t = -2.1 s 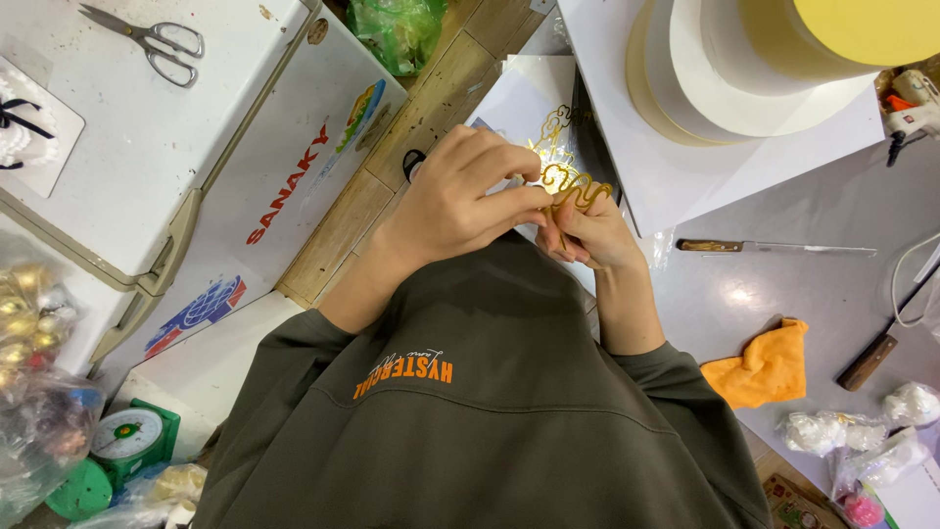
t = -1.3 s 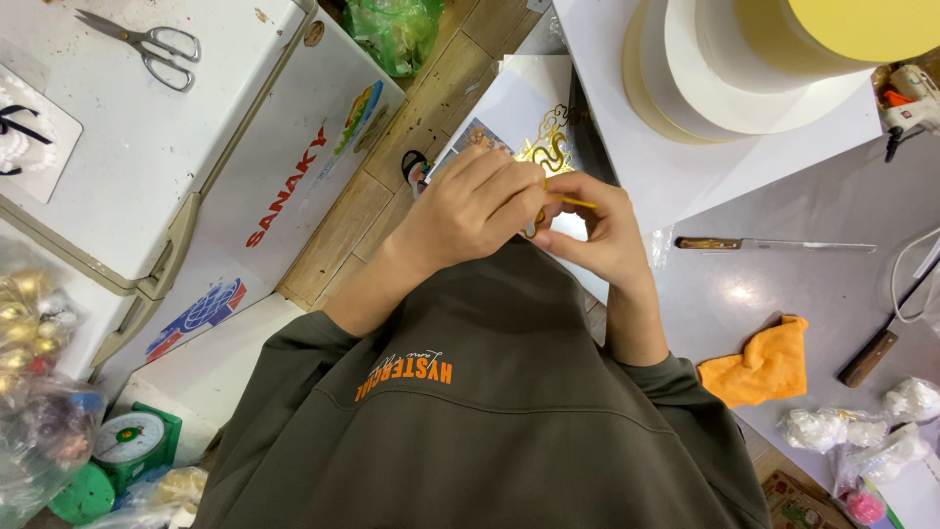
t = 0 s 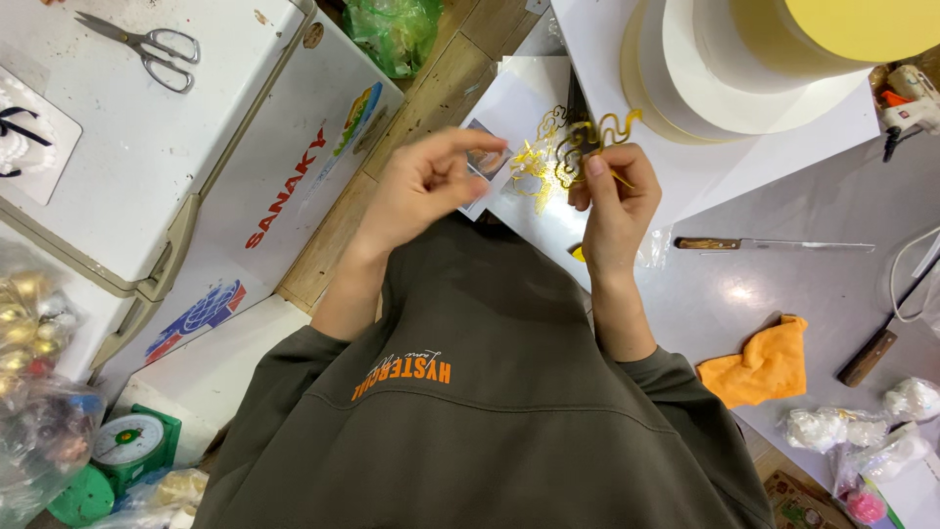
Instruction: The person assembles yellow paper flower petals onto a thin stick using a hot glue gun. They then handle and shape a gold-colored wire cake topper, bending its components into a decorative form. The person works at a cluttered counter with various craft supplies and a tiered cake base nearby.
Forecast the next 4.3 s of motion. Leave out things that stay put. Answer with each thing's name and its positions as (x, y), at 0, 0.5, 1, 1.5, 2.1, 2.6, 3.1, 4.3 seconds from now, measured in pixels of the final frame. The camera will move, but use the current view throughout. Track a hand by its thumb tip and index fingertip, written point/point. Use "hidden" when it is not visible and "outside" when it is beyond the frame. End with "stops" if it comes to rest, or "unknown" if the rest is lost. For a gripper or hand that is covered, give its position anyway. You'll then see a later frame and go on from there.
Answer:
gold lettering cake topper: (595, 144) (593, 153) (573, 163) (582, 170) (563, 188) (572, 172) (589, 159) (785, 181)
tiered yellow and white cake on square board: (745, 62) (745, 62) (745, 62) (745, 62) (745, 62) (745, 62) (745, 62) (770, 53)
left hand: (484, 187)/(495, 150) (422, 198)/(440, 226) (543, 216)/(525, 198) (491, 206)/(473, 195) (525, 205)/(515, 204) (535, 184)/(479, 158) (570, 179)/(530, 126) (581, 227)/(588, 206)
right hand: (595, 157)/(593, 169) (600, 165)/(597, 179) (561, 185)/(569, 178) (579, 181)/(578, 178) (546, 199)/(559, 196) (562, 183)/(573, 155) (612, 177)/(628, 160) (798, 181)/(839, 163)

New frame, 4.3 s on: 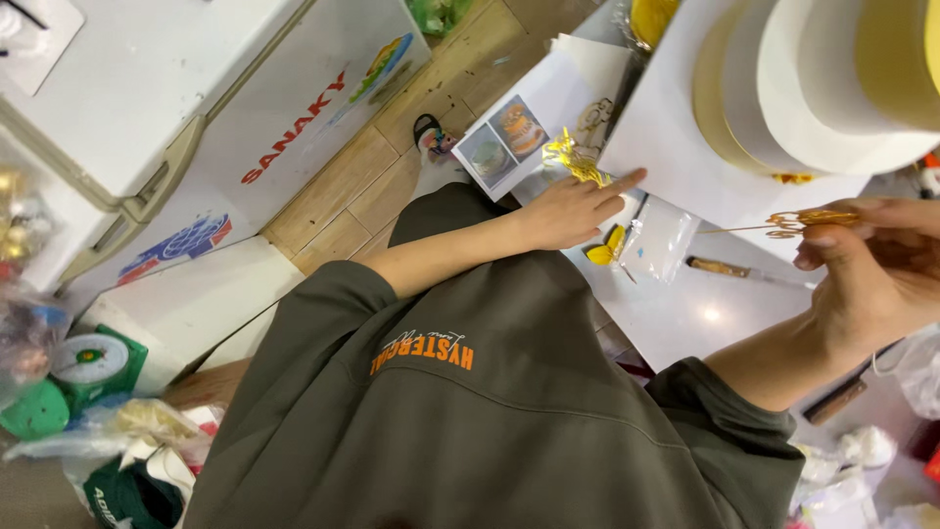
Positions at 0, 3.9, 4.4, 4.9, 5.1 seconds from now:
tiered yellow and white cake on square board: (815, 88) (841, 54) stops
left hand: (591, 231)/(603, 211) (563, 144)/(596, 106) (562, 144)/(597, 107) (561, 123)/(581, 74) (537, 120)/(572, 62)

